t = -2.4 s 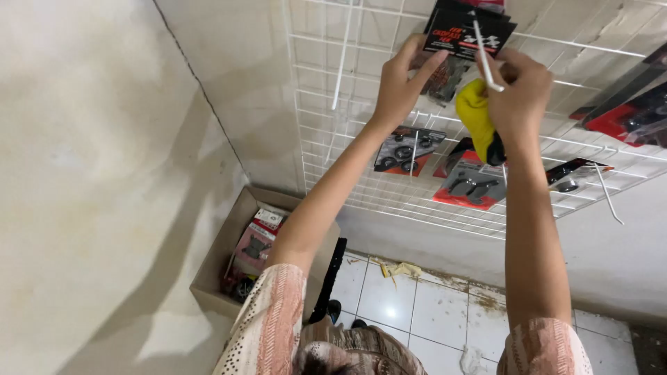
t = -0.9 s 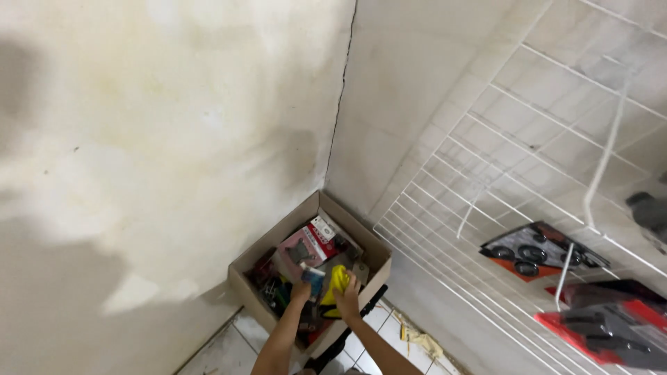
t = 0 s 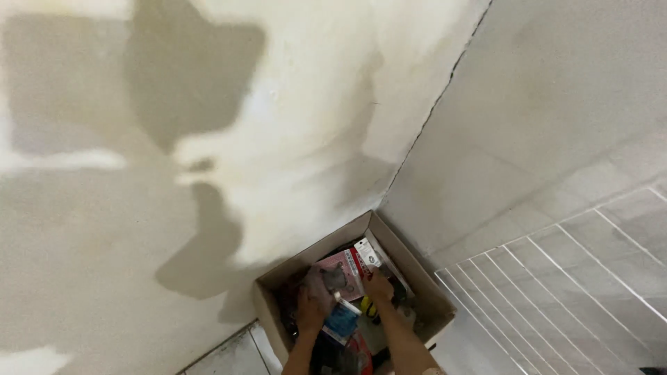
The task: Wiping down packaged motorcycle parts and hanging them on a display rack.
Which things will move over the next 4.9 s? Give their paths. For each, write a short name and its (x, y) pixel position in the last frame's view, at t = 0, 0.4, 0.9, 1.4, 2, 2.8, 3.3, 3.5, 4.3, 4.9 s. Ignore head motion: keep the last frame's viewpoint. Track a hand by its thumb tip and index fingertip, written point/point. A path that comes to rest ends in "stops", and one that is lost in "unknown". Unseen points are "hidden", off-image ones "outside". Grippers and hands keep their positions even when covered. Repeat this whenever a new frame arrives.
yellow and black cleaning cloth: (369, 307) (364, 304) (374, 293) (354, 310) outside outside outside outside outside outside
white Nakasone bearing package: (367, 254) (363, 256) (375, 256) (342, 267) outside hidden hidden hidden hidden outside
pink and red brake pad package: (339, 276) (332, 274) (340, 278) outside stops
left hand: (326, 292)/(315, 270) (326, 295)/(315, 278) (334, 309)/(329, 290) (322, 274)/(334, 261) (352, 266)/(404, 279) outside outside outside outside outside
right hand: (362, 272)/(373, 265) (350, 280)/(363, 281) (376, 265)/(379, 272) (354, 269)/(351, 268) (495, 353)/(465, 330) outside outside outside outside outside

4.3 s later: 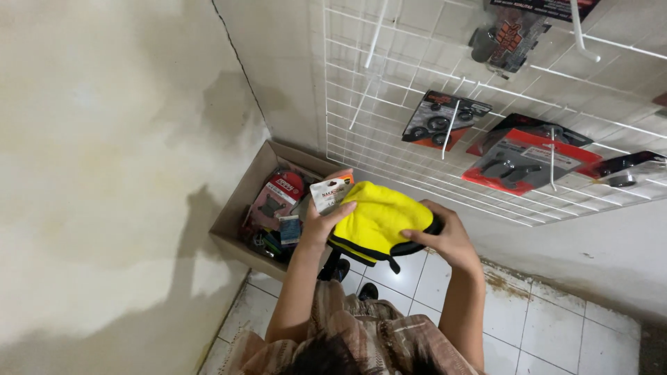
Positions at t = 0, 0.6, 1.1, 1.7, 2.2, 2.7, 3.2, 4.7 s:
yellow and black cleaning cloth: (382, 221) (380, 200) (406, 226) (401, 213) (440, 212) (393, 202) (408, 191) (394, 207)
white Nakasone bearing package: (332, 196) (327, 197) (337, 213) (341, 207) (359, 215) (375, 216) (387, 193) (387, 210)
left hand: (354, 209)/(347, 174) (357, 210)/(341, 180) (364, 231)/(356, 191) (367, 223)/(352, 184) (336, 189)/(366, 176) (366, 174)/(386, 166) (373, 161)/(394, 153) (370, 167)/(394, 163)
right hand: (404, 236)/(411, 214) (407, 218)/(410, 204) (433, 214)/(425, 201) (400, 216)/(404, 189) (436, 198)/(443, 188) (380, 211)/(379, 190) (389, 196)/(395, 168) (390, 222)/(384, 191)

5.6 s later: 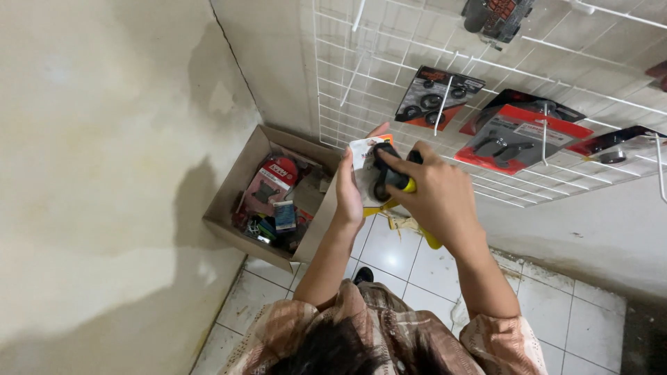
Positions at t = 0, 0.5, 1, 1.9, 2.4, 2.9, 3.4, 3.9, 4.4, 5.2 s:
yellow and black cleaning cloth: (395, 177) (407, 170) (400, 177) (385, 203) (399, 200) (406, 197) (385, 223) (380, 220) (396, 215) (407, 218)
white Nakasone bearing package: (371, 175) (373, 173) (372, 178) (386, 176) (381, 181) (371, 177) (362, 167) (373, 169) (369, 176) (356, 176)
left hand: (340, 147)/(373, 123) (353, 141)/(367, 128) (348, 144)/(378, 130) (353, 154)/(392, 133) (348, 155)/(388, 135) (339, 148)/(383, 130) (327, 146)/(362, 119) (342, 149)/(380, 126) (332, 153)/(389, 131) (308, 150)/(363, 133)
right hand: (391, 190)/(384, 159) (394, 189)/(390, 153) (388, 194)/(384, 165) (374, 223)/(375, 191) (387, 214)/(383, 184) (395, 215)/(392, 182) (372, 239)/(367, 210) (369, 235)/(365, 203) (388, 209)/(387, 182) (383, 207)/(392, 201)

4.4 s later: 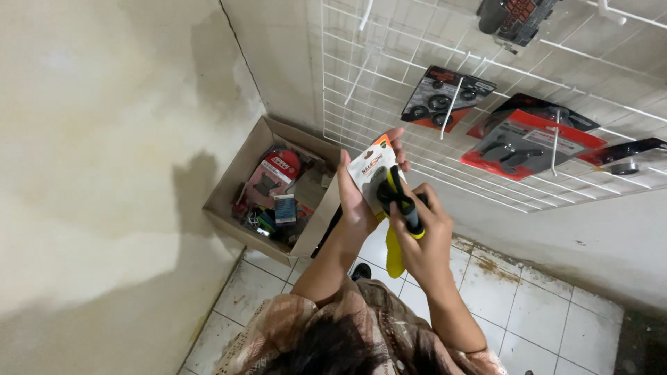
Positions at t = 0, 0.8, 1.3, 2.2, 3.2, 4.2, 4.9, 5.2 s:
yellow and black cleaning cloth: (401, 216) (412, 219) (398, 209) (391, 217) (396, 217) (371, 231) (402, 192) (384, 201)
white Nakasone bearing package: (375, 174) (362, 173) (371, 158) (359, 164) (352, 170) (378, 174) (393, 172) (393, 176)
left hand: (339, 150)/(399, 130) (315, 145)/(371, 130) (353, 148)/(365, 117) (318, 136)/(372, 119) (314, 139)/(363, 124) (360, 138)/(387, 134) (370, 139)/(412, 133) (372, 145)/(406, 139)
right hand: (393, 209)/(394, 181) (388, 206)/(398, 201) (381, 207)/(390, 186) (393, 235)/(379, 186) (401, 231)/(382, 192) (382, 247)/(363, 203) (402, 211)/(395, 167) (386, 218)/(379, 173)

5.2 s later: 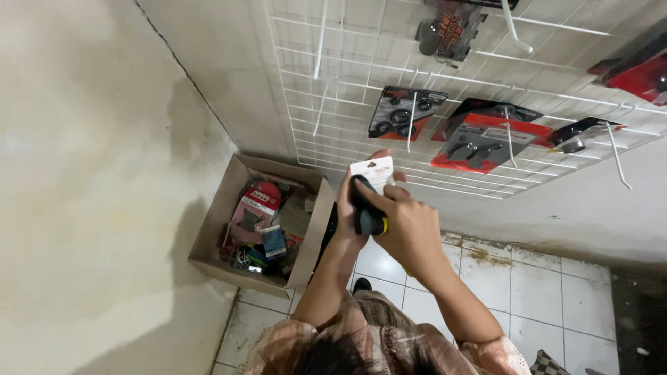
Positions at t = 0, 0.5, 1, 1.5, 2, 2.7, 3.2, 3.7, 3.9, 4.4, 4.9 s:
yellow and black cleaning cloth: (370, 213) (372, 203) (376, 198) (383, 192) (380, 201) (363, 233) (377, 231) (378, 234) (371, 249) (383, 231) (422, 244)
white Nakasone bearing package: (374, 187) (363, 183) (364, 176) (357, 174) (361, 173) (338, 179) (341, 184) (345, 185) (356, 178) (374, 184) (381, 144)
left hand: (347, 162)/(379, 150) (337, 157)/(375, 141) (332, 155)/(372, 129) (325, 149)/(363, 124) (330, 152)/(366, 130) (301, 158)/(335, 132) (306, 160)/(341, 137) (309, 161)/(346, 139) (320, 153)/(356, 133) (345, 155)/(384, 140) (378, 135)/(370, 82)
right hand: (376, 229)/(360, 187) (376, 220)/(362, 174) (371, 215)/(363, 167) (378, 207)/(372, 158) (372, 214)/(364, 172) (364, 247)/(348, 203) (372, 243)/(361, 202) (372, 251)/(364, 206) (371, 263)/(359, 218) (378, 250)/(371, 204) (407, 235)/(400, 226)

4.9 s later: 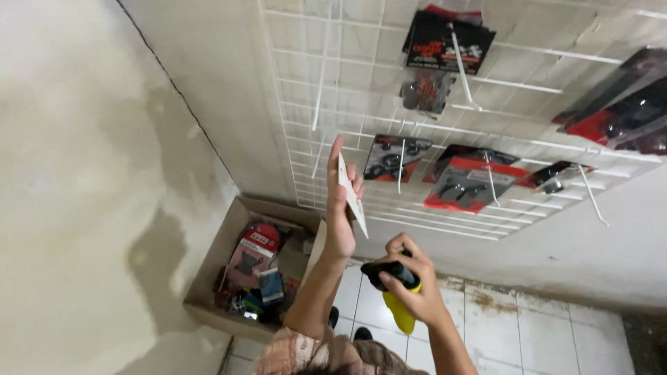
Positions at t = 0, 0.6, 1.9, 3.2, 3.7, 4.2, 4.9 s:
yellow and black cleaning cloth: (396, 290) (404, 303) (406, 299) (287, 294) (290, 293) (289, 287) (315, 267)
white Nakasone bearing package: (352, 195) (484, 137) (449, 60) hidden hidden hidden hidden
small white-backed carded part package: hidden hidden hidden hidden hidden (245, 279) (239, 239)
left hand: (346, 188)/(341, 143) (534, 129)/(464, 62) (379, 172)/(359, 150) (274, 296)/(277, 295) (253, 285)/(236, 288) (261, 277)/(252, 280) (237, 257)/(231, 250)
right hand: (381, 280)/(376, 272) (393, 291)/(382, 285) (401, 280)/(388, 273) (296, 295)/(276, 299) (302, 295)/(280, 300) (302, 292)/(280, 296) (317, 248)/(309, 254)

